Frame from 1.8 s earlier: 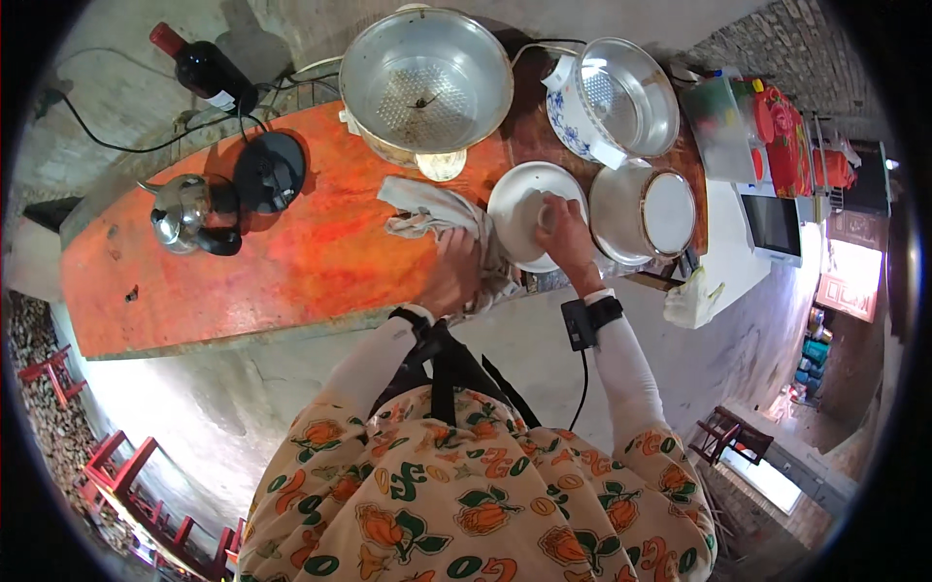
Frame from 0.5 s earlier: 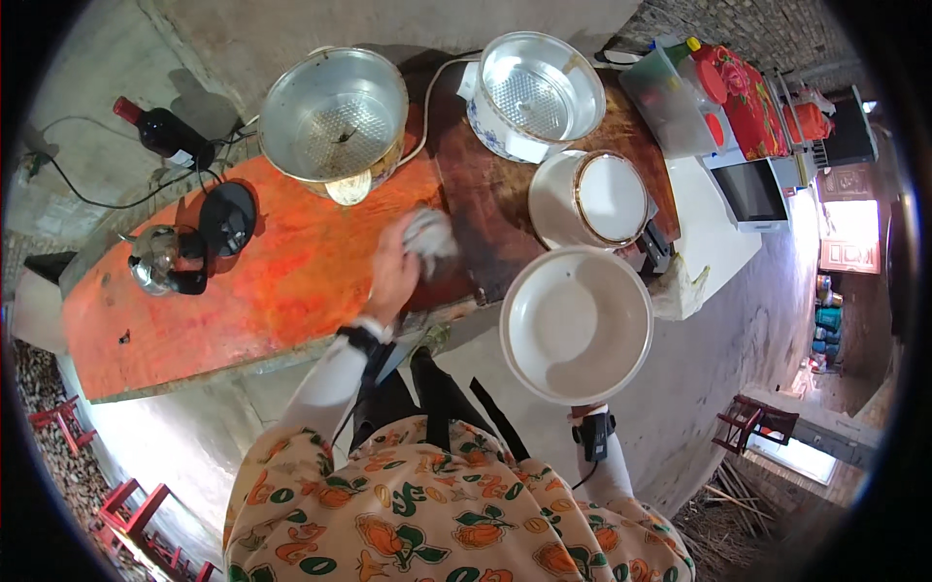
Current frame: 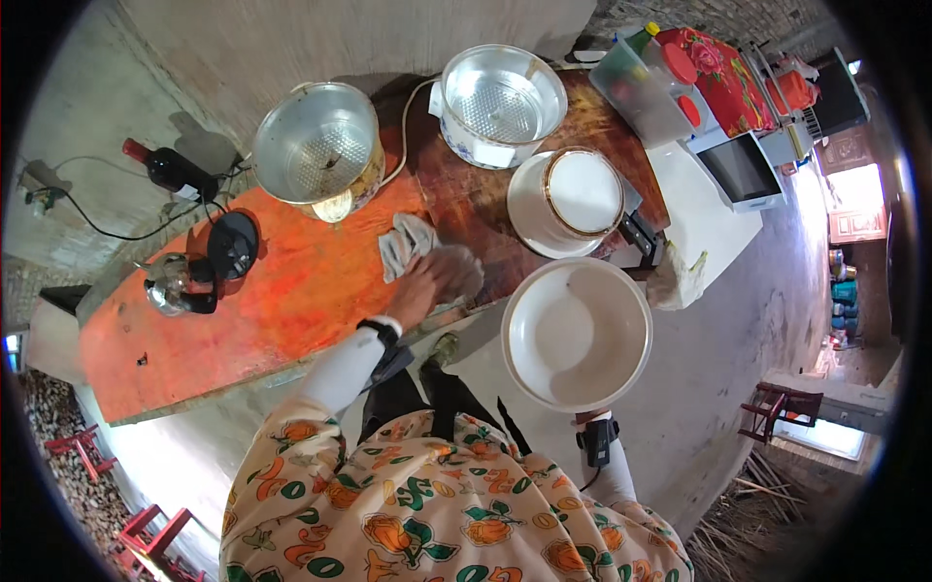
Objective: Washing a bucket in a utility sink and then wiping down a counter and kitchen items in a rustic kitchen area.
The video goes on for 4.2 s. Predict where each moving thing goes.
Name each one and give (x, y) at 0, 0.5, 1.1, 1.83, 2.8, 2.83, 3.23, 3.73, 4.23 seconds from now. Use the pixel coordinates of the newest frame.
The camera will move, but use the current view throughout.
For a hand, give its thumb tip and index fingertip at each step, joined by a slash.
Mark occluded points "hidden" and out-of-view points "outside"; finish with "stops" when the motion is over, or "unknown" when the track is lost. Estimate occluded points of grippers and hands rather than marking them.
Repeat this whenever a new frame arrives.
grey cleaning cloth: (425, 259) (401, 214) (468, 269) (369, 274) (317, 362) (319, 359) (322, 353) (402, 295) (437, 243)
white ceramic lid: (577, 335) (588, 367) (582, 393) (527, 329) (296, 282) (297, 279) (305, 267) stops
left hand: (433, 289)/(451, 268) (439, 209)/(428, 180) (507, 307)/(515, 304) (372, 312)/(383, 295) (321, 355)/(315, 338) (319, 355)/(312, 339) (321, 348)/(318, 332) (400, 294)/(380, 275) (502, 203)/(478, 193)
right hand: (584, 407)/(579, 395) (581, 432)/(580, 419) (563, 461)/(565, 449) (526, 370)/(526, 350) (336, 300)/(324, 279) (335, 303)/(320, 284) (377, 255)/(368, 264) (556, 250)/(556, 206) (606, 212)/(601, 194)

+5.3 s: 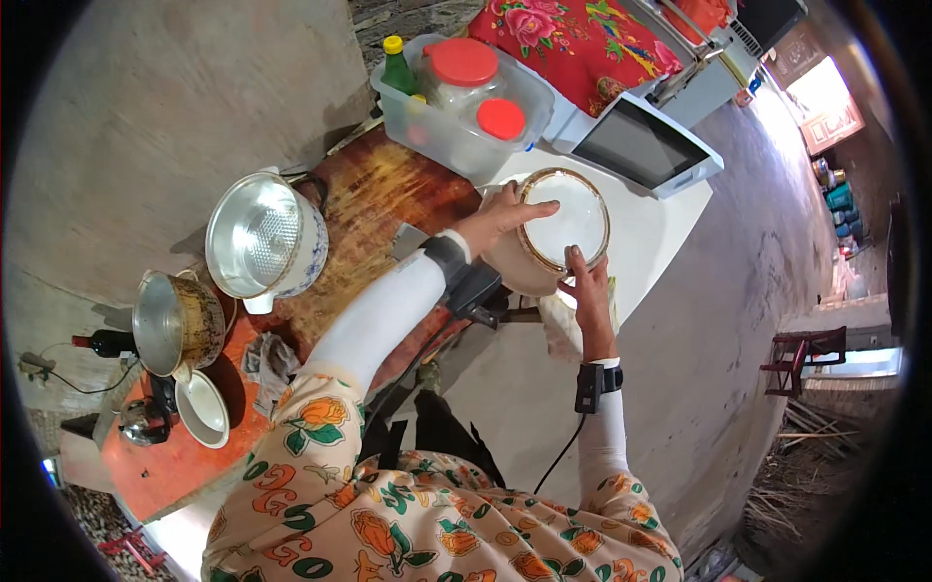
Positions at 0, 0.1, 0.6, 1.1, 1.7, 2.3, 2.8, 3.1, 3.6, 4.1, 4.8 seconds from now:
grey cleaning cloth: (271, 367) (271, 367) (271, 367) (271, 367) (271, 367) (271, 367) (271, 367) (271, 367) (271, 367) (278, 385) (340, 275)
white ceramic pot: (546, 228) (542, 225) (545, 212) (532, 213) stops
blue-and-white floral electric pot: (266, 240) (266, 240) (266, 240) (266, 240) (264, 235) (173, 232) (130, 241) (117, 256) (123, 280) (117, 263) (139, 253)
black-handled cleavers: (412, 243) (412, 243) (412, 243) (428, 267) (431, 274) (537, 352) (624, 265) (606, 231) (593, 258) stops
left hand: (550, 208)/(531, 186) (545, 202)/(524, 185) (545, 187)/(526, 181) (317, 345)/(318, 334) (252, 278)/(258, 269) (146, 290)/(156, 278) (115, 302)/(123, 293) (120, 325)/(118, 323) (112, 310)/(128, 298) (121, 313)/(135, 294) (134, 333)/(141, 311)
right hand: (574, 250)/(588, 241) (571, 243)/(585, 237) (576, 223)/(578, 219) (465, 318)/(463, 282) (463, 318)/(466, 291) (539, 405)/(553, 389) (614, 306)/(620, 298) (587, 258)/(597, 248) (538, 301)/(536, 292) (299, 367)/(284, 347) (360, 198)/(372, 176)

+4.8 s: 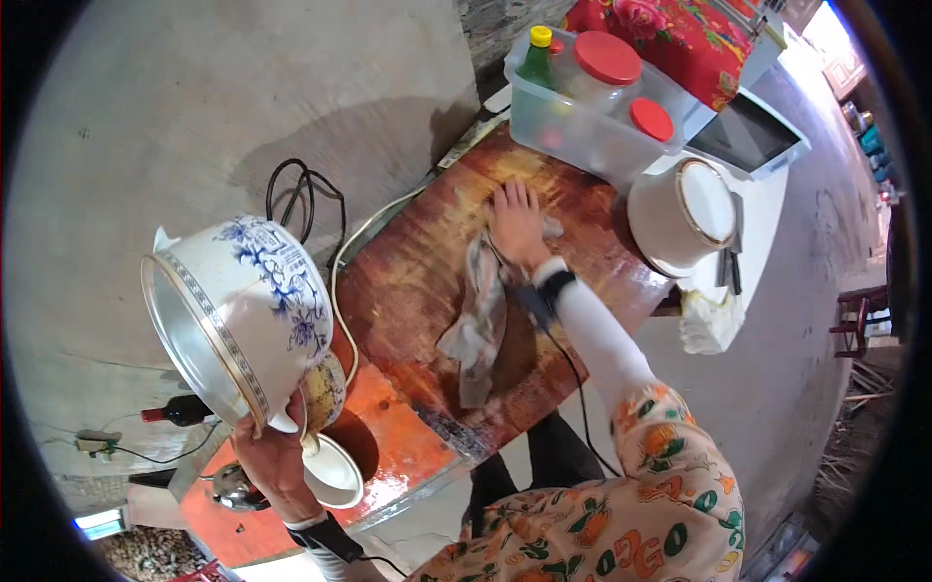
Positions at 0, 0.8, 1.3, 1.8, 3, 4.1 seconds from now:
grey cleaning cloth: (485, 298) (440, 298) (450, 185) (479, 191) (582, 339) (533, 376)
blue-and-white floral electric pot: (240, 317) (238, 312) (229, 316) (228, 315) (419, 243) (441, 228)
left hand: (247, 415)/(248, 383) (243, 403)/(248, 371) (245, 413)/(241, 381) (238, 411)/(244, 379) (414, 303)/(413, 289) (447, 455)/(439, 452)
right hand: (494, 211)/(503, 185) (437, 304)/(431, 284) (438, 220)/(426, 201) (449, 209)/(443, 194) (585, 368)/(565, 360) (546, 400)/(527, 403)

